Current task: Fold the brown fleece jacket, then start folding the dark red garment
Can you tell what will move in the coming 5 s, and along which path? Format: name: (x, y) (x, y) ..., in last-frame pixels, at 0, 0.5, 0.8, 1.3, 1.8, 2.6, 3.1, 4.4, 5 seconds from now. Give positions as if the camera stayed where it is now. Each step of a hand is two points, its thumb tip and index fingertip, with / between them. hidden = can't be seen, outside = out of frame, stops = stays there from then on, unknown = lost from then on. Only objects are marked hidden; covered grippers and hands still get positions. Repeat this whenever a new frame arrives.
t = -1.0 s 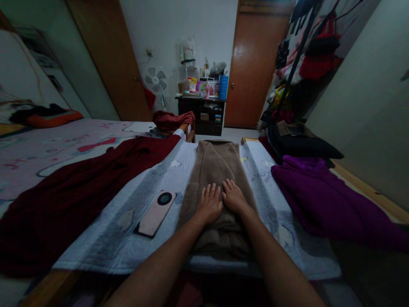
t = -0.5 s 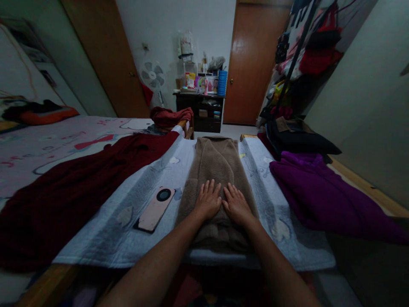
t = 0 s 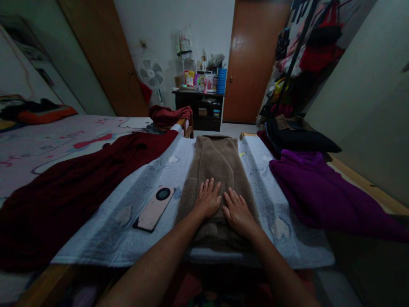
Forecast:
right hand: (223, 207)/(224, 194) (232, 196)/(228, 190) (233, 185)/(236, 177) (234, 191)/(236, 180) (235, 206)/(235, 192) (231, 205)/(229, 193) (231, 206)/(229, 192) (221, 202)/(217, 190) (220, 201)/(218, 190)

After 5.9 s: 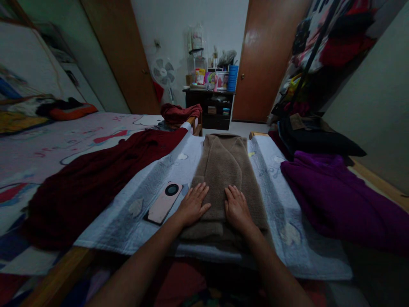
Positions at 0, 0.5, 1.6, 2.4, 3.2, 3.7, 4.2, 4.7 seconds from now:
left hand: (209, 204)/(209, 188) (206, 206)/(211, 204) (210, 212)/(215, 197) (213, 212)/(215, 202) (219, 169)/(219, 161) (223, 154)/(222, 150) (225, 174)/(223, 162) (226, 183)/(223, 170)
right hand: (227, 200)/(225, 189) (227, 201)/(225, 189) (226, 201)/(225, 192) (214, 165)/(216, 157) (227, 163)/(223, 157) (228, 162)/(224, 156) (230, 161)/(228, 154) (225, 162)/(219, 155)

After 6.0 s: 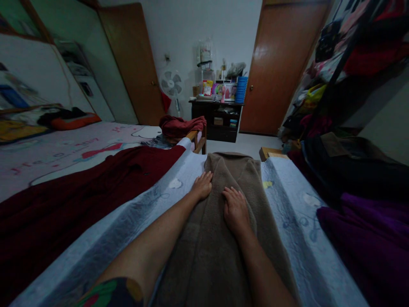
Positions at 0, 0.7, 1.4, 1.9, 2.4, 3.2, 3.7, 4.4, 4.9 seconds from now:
brown fleece jacket: (224, 227) (227, 222) (229, 222) (231, 224) (231, 228) (231, 223) (232, 222) (231, 213) (228, 212)
left hand: (210, 183)/(213, 174) (225, 170)/(222, 163) (226, 165)/(221, 160) (222, 164)/(220, 156) unknown
right hand: (229, 202)/(222, 193) (228, 203)/(222, 193) (228, 203)/(222, 192) (228, 202)/(223, 190) (245, 199)/(242, 187) (248, 188)/(242, 185) (243, 186)/(242, 179) (239, 174)/(247, 166) (241, 170)/(247, 164)

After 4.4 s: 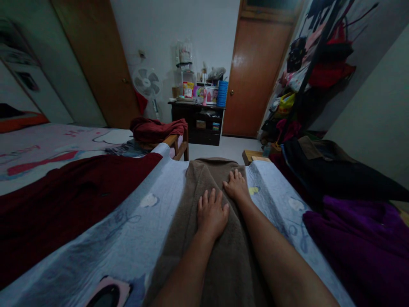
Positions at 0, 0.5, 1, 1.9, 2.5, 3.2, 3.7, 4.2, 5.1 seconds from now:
right hand: (225, 182)/(232, 172) (227, 176)/(232, 169) (229, 174)/(231, 169) (232, 172)/(238, 169) (233, 168)/(234, 169) (233, 167)/(232, 173) (232, 172)/(230, 172) stops

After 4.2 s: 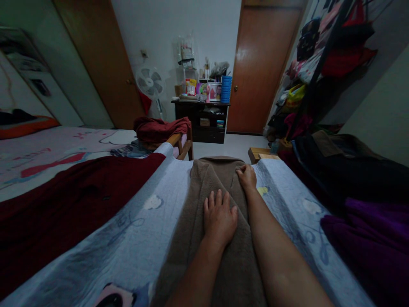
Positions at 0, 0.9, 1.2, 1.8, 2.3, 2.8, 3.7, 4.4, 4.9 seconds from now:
right hand: (238, 170)/(240, 169) (238, 172)/(235, 170) (245, 169)/(242, 168) (242, 168)/(239, 172) (235, 178)/(237, 178) (236, 180)/(237, 176) (233, 184)/(229, 183) (243, 177)/(243, 180) (237, 176)/(237, 169)

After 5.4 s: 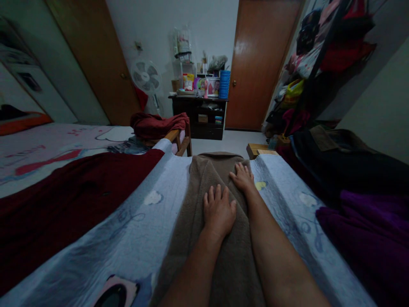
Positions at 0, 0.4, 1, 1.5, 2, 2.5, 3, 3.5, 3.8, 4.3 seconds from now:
right hand: (231, 172)/(235, 164) (240, 168)/(238, 162) (238, 170)/(234, 164) (232, 180)/(230, 176) (240, 169)/(238, 162) (243, 168)/(243, 162) unknown

